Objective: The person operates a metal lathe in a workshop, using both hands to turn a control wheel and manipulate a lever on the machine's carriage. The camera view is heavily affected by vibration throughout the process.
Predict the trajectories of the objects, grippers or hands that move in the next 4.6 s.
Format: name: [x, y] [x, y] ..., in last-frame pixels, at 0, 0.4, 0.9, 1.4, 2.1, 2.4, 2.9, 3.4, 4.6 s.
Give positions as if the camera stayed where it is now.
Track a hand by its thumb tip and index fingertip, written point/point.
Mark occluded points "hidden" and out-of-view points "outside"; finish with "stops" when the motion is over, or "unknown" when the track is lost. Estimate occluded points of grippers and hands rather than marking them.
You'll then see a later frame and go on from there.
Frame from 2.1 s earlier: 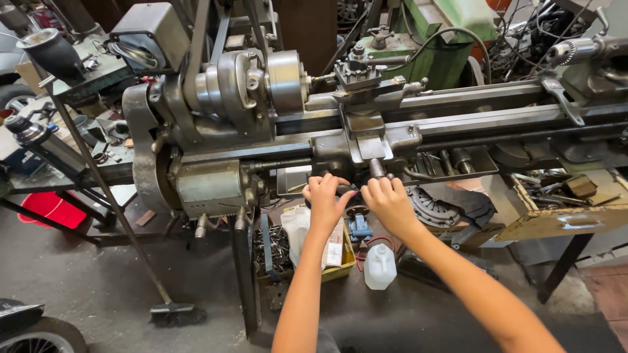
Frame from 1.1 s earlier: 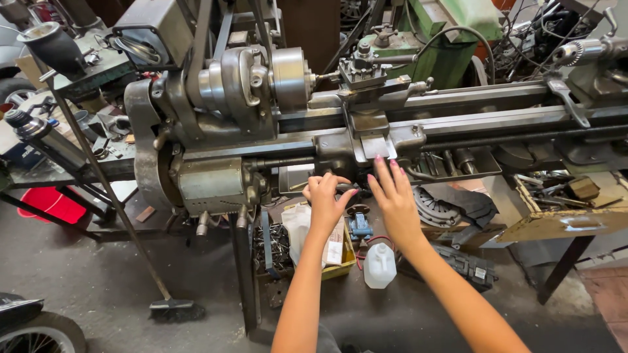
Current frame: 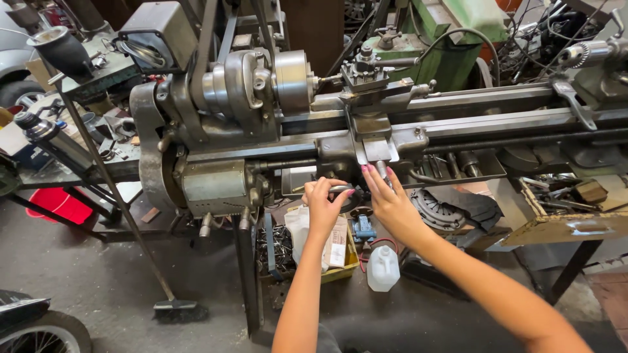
left hand: [354, 192]/[346, 185] [355, 192]/[346, 185] [353, 191]/[346, 186] [351, 190]/[343, 185] [356, 193]/[347, 186] [355, 193]/[347, 186] [355, 193]/[347, 186] [356, 192]/[348, 185] [364, 204]/[359, 192]
right hand: [374, 192]/[369, 182] [372, 191]/[396, 191] [382, 194]/[384, 201] [374, 196]/[383, 202] [370, 194]/[381, 204] [371, 194]/[381, 205] [371, 194]/[381, 204] [394, 188]/[403, 200] [375, 200]/[382, 210]

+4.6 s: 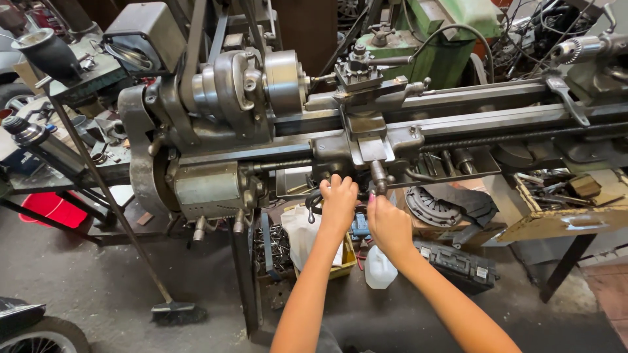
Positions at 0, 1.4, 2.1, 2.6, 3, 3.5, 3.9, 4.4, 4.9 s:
left hand: [359, 204]/[354, 193] [349, 191]/[340, 187] [345, 192]/[336, 186] [345, 192]/[336, 186] [348, 192]/[338, 184] [354, 195]/[344, 188] [356, 207]/[352, 194] [345, 209]/[351, 199] [354, 202]/[350, 195]
right hand: [369, 201]/[377, 211] [381, 198]/[389, 198] [379, 200]/[385, 193] [359, 199]/[373, 204] [393, 185]/[398, 199] [362, 198]/[369, 210] [364, 196]/[375, 206] [364, 195]/[392, 181] [374, 192]/[386, 192]

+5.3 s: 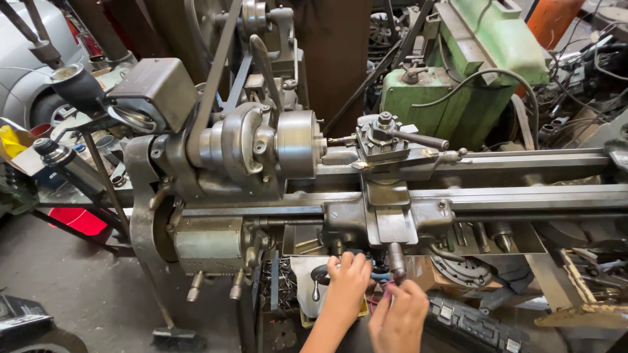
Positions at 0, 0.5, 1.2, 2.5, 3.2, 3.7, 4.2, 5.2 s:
left hand: [373, 283]/[365, 274] [373, 286]/[366, 273] [373, 283]/[365, 269] [375, 282]/[366, 270] [365, 279]/[355, 271] [359, 277]/[349, 269] stops
right hand: [388, 293]/[392, 286] [401, 298]/[381, 271] [387, 278]/[404, 277] [393, 304]/[395, 297] [385, 307]/[399, 290] [382, 307]/[395, 282] [388, 286]/[386, 284] [374, 291]/[390, 304]

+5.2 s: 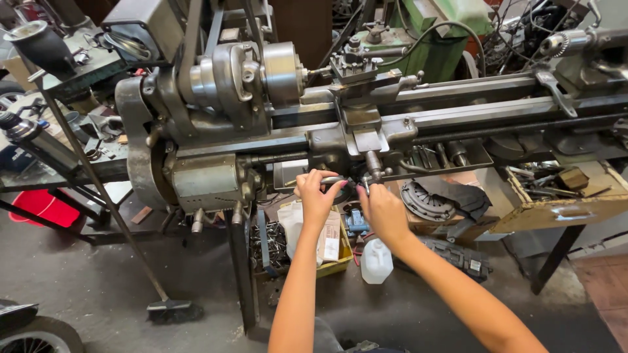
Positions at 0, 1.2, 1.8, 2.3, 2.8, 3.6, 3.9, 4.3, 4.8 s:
right hand: [359, 191]/[372, 199] [362, 194]/[376, 202] [358, 188]/[374, 198] [362, 183]/[386, 185] [378, 172]/[383, 191] [391, 176]/[365, 181] [363, 186]/[393, 163] [356, 180]/[382, 178] [357, 179]/[383, 178]

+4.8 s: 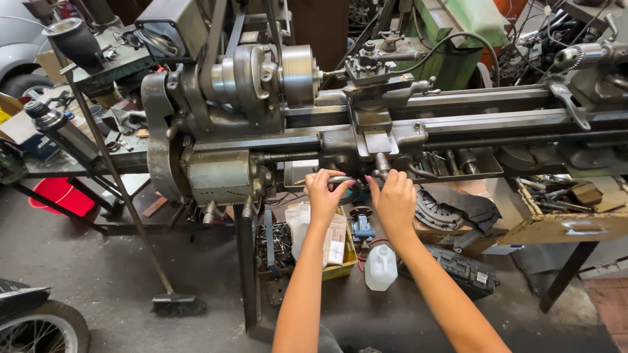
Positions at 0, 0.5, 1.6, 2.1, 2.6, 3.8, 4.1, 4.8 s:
right hand: [365, 179]/[391, 178] [374, 178]/[391, 180] stops

